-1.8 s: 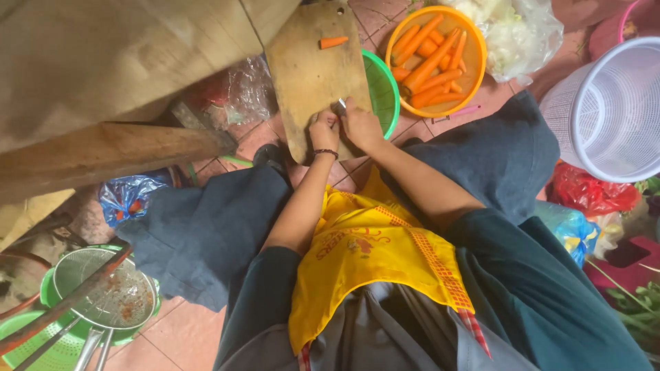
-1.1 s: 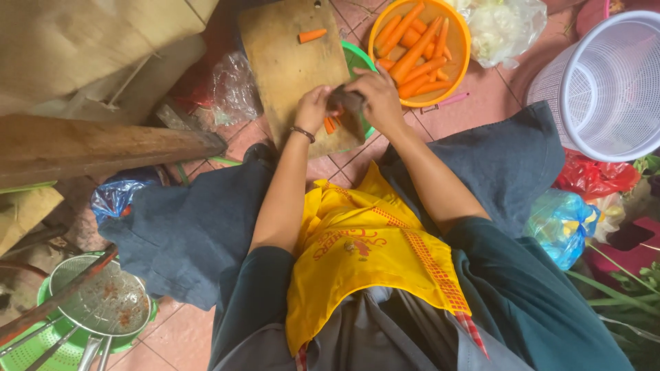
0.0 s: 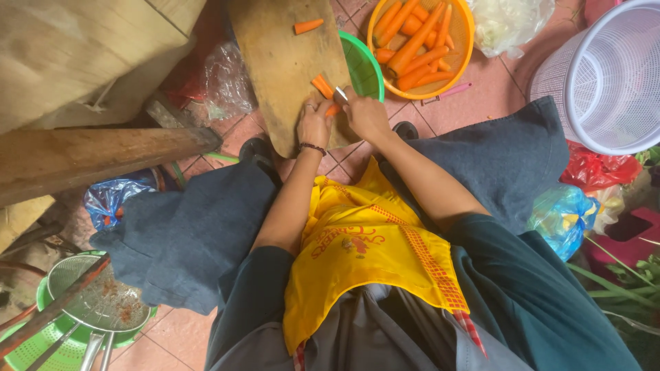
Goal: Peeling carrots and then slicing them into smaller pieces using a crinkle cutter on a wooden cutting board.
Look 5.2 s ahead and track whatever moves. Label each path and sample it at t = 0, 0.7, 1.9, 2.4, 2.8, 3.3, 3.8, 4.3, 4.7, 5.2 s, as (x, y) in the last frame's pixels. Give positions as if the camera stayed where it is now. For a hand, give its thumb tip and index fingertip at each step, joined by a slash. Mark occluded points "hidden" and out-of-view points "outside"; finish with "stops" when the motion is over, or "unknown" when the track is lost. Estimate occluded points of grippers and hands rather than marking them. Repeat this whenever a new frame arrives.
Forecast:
metal crinkle cutter: (341, 96) (341, 95) (347, 101) (342, 103) (338, 105) (336, 109) (337, 127) (362, 87) (359, 86) (335, 102)
split carrot chunk: (323, 87) (323, 87) (323, 87) (323, 87) (323, 87) (323, 87) (388, 115) (367, 131) (377, 109) (362, 105)
left hand: (330, 118)/(331, 101) (332, 119)/(331, 105) (341, 123)/(339, 117) (337, 122)/(337, 118) (334, 122)/(333, 117) (321, 119)/(318, 110) (318, 109)/(328, 98) (312, 121)/(319, 112) (331, 115)/(326, 107) (334, 114)/(330, 109)
right hand: (346, 106)/(350, 96) (346, 108)/(349, 96) (351, 112)/(357, 101) (347, 113)/(351, 102) (345, 113)/(347, 106) (343, 118)/(344, 106) (344, 138)/(340, 120) (368, 100)/(372, 88) (362, 98)/(367, 91) (344, 109)/(344, 101)

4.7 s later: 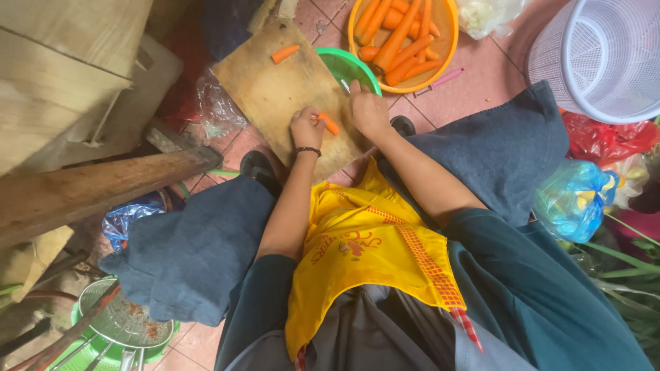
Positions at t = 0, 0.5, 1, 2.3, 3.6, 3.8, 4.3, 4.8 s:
metal crinkle cutter: (345, 90) (323, 108) (330, 105) (338, 106) (355, 93) (348, 88) (339, 93) (334, 97)
left hand: (324, 121)/(318, 114) (326, 120)/(322, 116) (326, 117)/(323, 114) (315, 96)/(317, 96) (315, 121)/(329, 109) (318, 121)/(319, 107) (329, 124)/(325, 109) (331, 121)/(330, 110)
right hand: (350, 101)/(355, 93) (333, 114)/(332, 106) (334, 112)/(339, 103) (339, 86)/(339, 88) (353, 85)/(365, 76) (350, 101)/(358, 87) (344, 103)/(347, 93) (344, 105)/(344, 94)

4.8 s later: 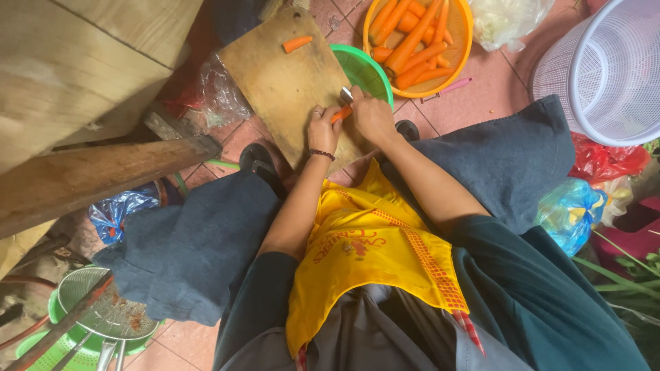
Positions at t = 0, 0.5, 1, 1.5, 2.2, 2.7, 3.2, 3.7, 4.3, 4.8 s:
metal crinkle cutter: (345, 96) (351, 94) (344, 103) (341, 105) (342, 105) (342, 104) (356, 85) (352, 116) (360, 128) (351, 94)
wooden cutting board: (295, 92) (295, 92) (295, 92) (295, 92) (295, 92) (295, 92) (303, 91) (321, 105) (309, 94) (307, 92)
left hand: (338, 119)/(339, 108) (338, 122)/(339, 110) (336, 126)/(338, 117) (338, 125)/(339, 119) (340, 119)/(341, 115) (338, 119)/(337, 114) (293, 118)/(255, 108) (306, 123)/(272, 107) (295, 115)/(260, 99) (309, 90)/(298, 59)
right hand: (355, 105)/(356, 94) (353, 104)/(359, 94) (349, 113)/(353, 101) (349, 113)/(352, 106) (350, 113)/(353, 105) (349, 114)/(352, 104) (360, 102)/(366, 90) (359, 117)/(352, 115) (366, 119)/(348, 94) (360, 108)/(357, 89)

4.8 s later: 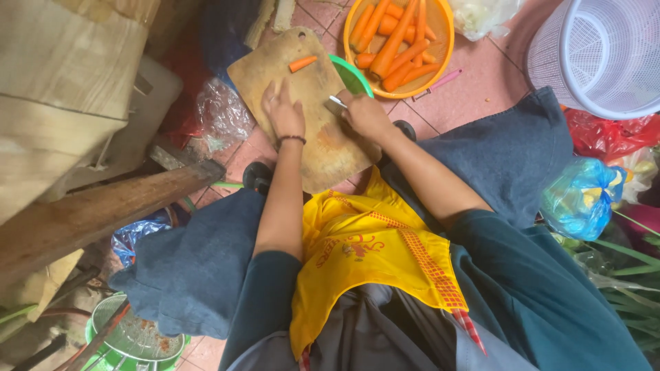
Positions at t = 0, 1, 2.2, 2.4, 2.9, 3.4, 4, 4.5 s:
metal crinkle cutter: (336, 104) (321, 115) (330, 111) (331, 109) (329, 112) (324, 122) (334, 105) (318, 123)
tapered carrot tip piece: (302, 64) (303, 130) (313, 133) (313, 131) (321, 145) (321, 143) (320, 141) (310, 152)
left hand: (297, 104)/(281, 76) (321, 125)/(315, 119) (328, 125)/(320, 118) (327, 122)/(317, 114) (329, 131)/(323, 124) (324, 134)/(322, 130) (328, 131)/(318, 125) (316, 130)/(307, 123)
right hand: (347, 116)/(342, 98) (327, 126)/(329, 112) (333, 120)/(335, 104) (332, 120)/(336, 103) (333, 119)/(337, 104) (332, 135)/(331, 117) (337, 119)/(342, 104) (325, 132)/(326, 117)

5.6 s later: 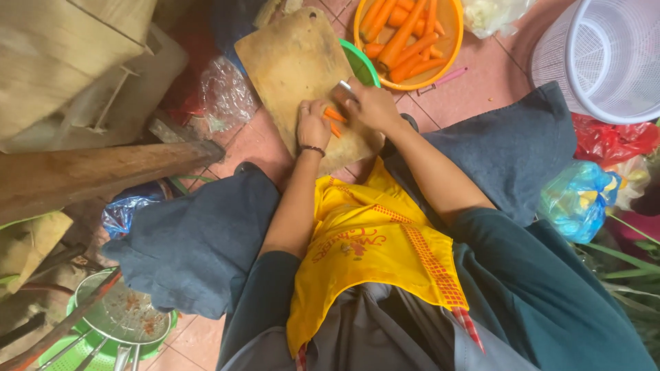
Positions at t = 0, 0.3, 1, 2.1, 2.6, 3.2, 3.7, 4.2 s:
metal crinkle cutter: (343, 94) (355, 90) (336, 103) (324, 109) (324, 112) (323, 110) (340, 99) (395, 59)
tapered carrot tip piece: (333, 120) (331, 118) (336, 121) hidden hidden (323, 123) (326, 116) (347, 93)
left hand: (326, 120)/(326, 104) (327, 127)/(326, 111) (337, 127)/(329, 116) (326, 124)/(325, 111) (325, 123)/(322, 113) (327, 125)/(323, 119) (333, 125)/(324, 112) (352, 109)/(339, 86)
right hand: (349, 106)/(352, 90) (359, 101)/(364, 88) (344, 110)/(346, 100) (336, 121)/(336, 113) (332, 118)/(332, 107) (331, 119)/(331, 106) (342, 107)/(346, 89) (392, 69)/(405, 57)

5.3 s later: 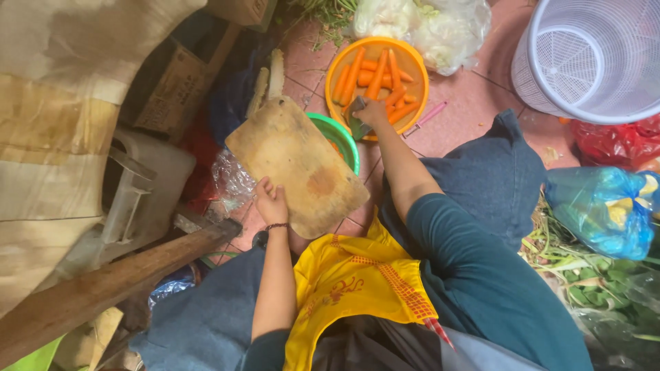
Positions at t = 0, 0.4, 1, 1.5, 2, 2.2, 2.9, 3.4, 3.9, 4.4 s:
metal crinkle cutter: (359, 117) (361, 119) (309, 219) (342, 182) (321, 180) (315, 185) (294, 187) (295, 186) (330, 151) (366, 132)
wooden cutting board: (296, 166) (296, 171) (275, 191) stops
long whole carrot: (377, 75) (365, 71) (265, 182) (285, 206) (276, 198) (279, 215) (281, 218) (282, 223) (277, 219) (276, 200)
left hand: (280, 185)/(267, 177) (282, 186)/(273, 177) (269, 197)/(256, 177) (286, 193)/(266, 183) (303, 203)/(295, 178) (304, 209)/(296, 185) (304, 204)/(301, 190) (307, 204)/(303, 193) (296, 210)/(278, 189) (274, 221)/(248, 213)
right hand: (353, 116)/(357, 104) (355, 117)/(354, 99) (308, 227)/(291, 211) (340, 181)/(342, 163) (328, 193)/(327, 177) (324, 197)/(322, 182) (310, 197)/(300, 184) (312, 201)/(298, 184) (339, 165)/(335, 143) (366, 143)/(370, 134)

